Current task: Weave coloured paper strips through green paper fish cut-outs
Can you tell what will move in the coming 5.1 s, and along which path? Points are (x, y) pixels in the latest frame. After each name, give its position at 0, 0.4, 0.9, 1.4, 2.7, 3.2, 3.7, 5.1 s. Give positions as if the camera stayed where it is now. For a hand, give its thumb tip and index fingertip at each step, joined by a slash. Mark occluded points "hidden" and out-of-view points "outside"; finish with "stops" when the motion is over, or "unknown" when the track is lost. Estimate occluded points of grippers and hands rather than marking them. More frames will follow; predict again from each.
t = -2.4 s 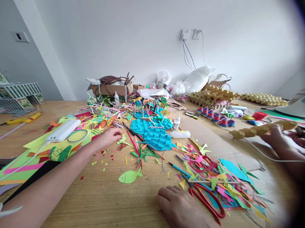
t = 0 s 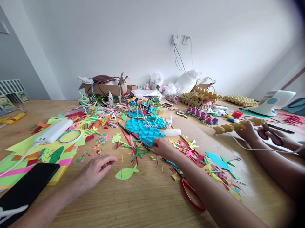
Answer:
red paper strip: (126, 137) (126, 137) hidden hidden (124, 136) (132, 144) (135, 139) (133, 212)
thin green paper strip: (155, 154) (157, 146) (148, 146) (144, 147) hidden hidden hidden hidden
left hand: (111, 165)/(117, 164) (123, 151)/(126, 150) (147, 141)/(145, 143) (136, 142)/(133, 146) (116, 136)/(116, 139) (119, 138)/(120, 138) (134, 134)/(135, 138) (126, 172)/(121, 175)
right hand: (156, 147)/(154, 149) (157, 143)/(157, 143) (153, 150)/(153, 150) (158, 156)/(156, 159) (125, 141)/(128, 139) (130, 134)/(132, 137) (139, 141)/(137, 143) (127, 197)/(130, 201)

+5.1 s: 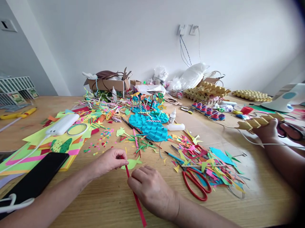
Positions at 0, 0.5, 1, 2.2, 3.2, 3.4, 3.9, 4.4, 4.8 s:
pink paper strip: (136, 139) (136, 139) (137, 140) (141, 127) (155, 180) (157, 176) (141, 180) (129, 180) (141, 194)
red paper strip: (136, 195) (155, 141) (154, 143) (152, 145) stops
left hand: (130, 163)/(125, 166) (134, 132)/(135, 134) (137, 135)/(136, 134) (138, 125)/(138, 127) (135, 150)/(138, 157) (132, 153)/(136, 158) (123, 139)/(132, 141) (125, 144)/(117, 151) (137, 158)/(128, 165)
right hand: (130, 184)/(133, 188) (149, 137)/(147, 139) (151, 137)/(150, 137) (145, 130)/(143, 133) (144, 159)/(137, 169) (144, 155)/(135, 169) (132, 161)/(130, 169) (141, 175)/(138, 185) (135, 175)/(130, 173)

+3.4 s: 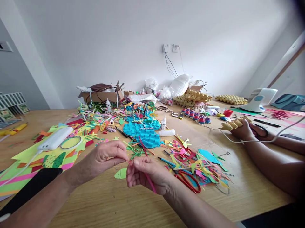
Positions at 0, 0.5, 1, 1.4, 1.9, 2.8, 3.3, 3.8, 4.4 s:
pink paper strip: (145, 176) (131, 181) (122, 182) (133, 196) (126, 204) (121, 187) stops
left hand: (124, 160)/(129, 164) (117, 147)/(124, 148) (118, 152)/(111, 159) (130, 164)/(122, 171) (125, 172)/(118, 178) (121, 167)/(119, 170) stops
right hand: (135, 160)/(128, 175) (125, 166)/(123, 175) (133, 179)/(131, 190) (128, 180)/(124, 180) (123, 188)/(126, 192) (123, 190)/(125, 195) (124, 191)/(125, 195) stops

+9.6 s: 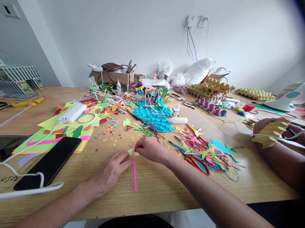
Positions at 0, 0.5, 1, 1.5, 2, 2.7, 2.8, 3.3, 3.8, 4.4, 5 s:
short green paper strip: hidden hidden hidden hidden hidden hidden hidden hidden (143, 121) (146, 116) (141, 130)
left hand: (126, 163)/(137, 161) (128, 165)/(136, 165) (128, 166)/(136, 165) (128, 165)/(136, 165) (128, 165)/(136, 164) (126, 163)/(138, 163) (127, 158)/(137, 159) (128, 138)/(133, 138) (127, 139)/(132, 139) (127, 138)/(131, 139) (141, 127)/(139, 133)
right hand: (138, 150)/(135, 152) (137, 152)/(134, 155) (137, 146)/(134, 149) (136, 151)/(133, 154) (137, 138)/(134, 141) (158, 153)/(157, 159) (159, 148)/(158, 153) (156, 127)/(153, 130) (148, 119)/(144, 120) (147, 116)/(145, 116) (143, 137)/(143, 135)

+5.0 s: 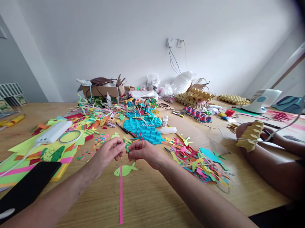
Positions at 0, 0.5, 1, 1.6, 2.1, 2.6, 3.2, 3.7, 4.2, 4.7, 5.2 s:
short green paper strip: (127, 148) (128, 151) (130, 160) (125, 170) stops
left hand: (126, 144)/(124, 151) (128, 145)/(125, 149) (133, 155)/(127, 161) (125, 163)/(123, 167) (122, 162)/(122, 166) stops
right hand: (128, 155)/(129, 152) (140, 159)/(138, 156) (134, 166)/(133, 169) (126, 181)/(128, 185) stops

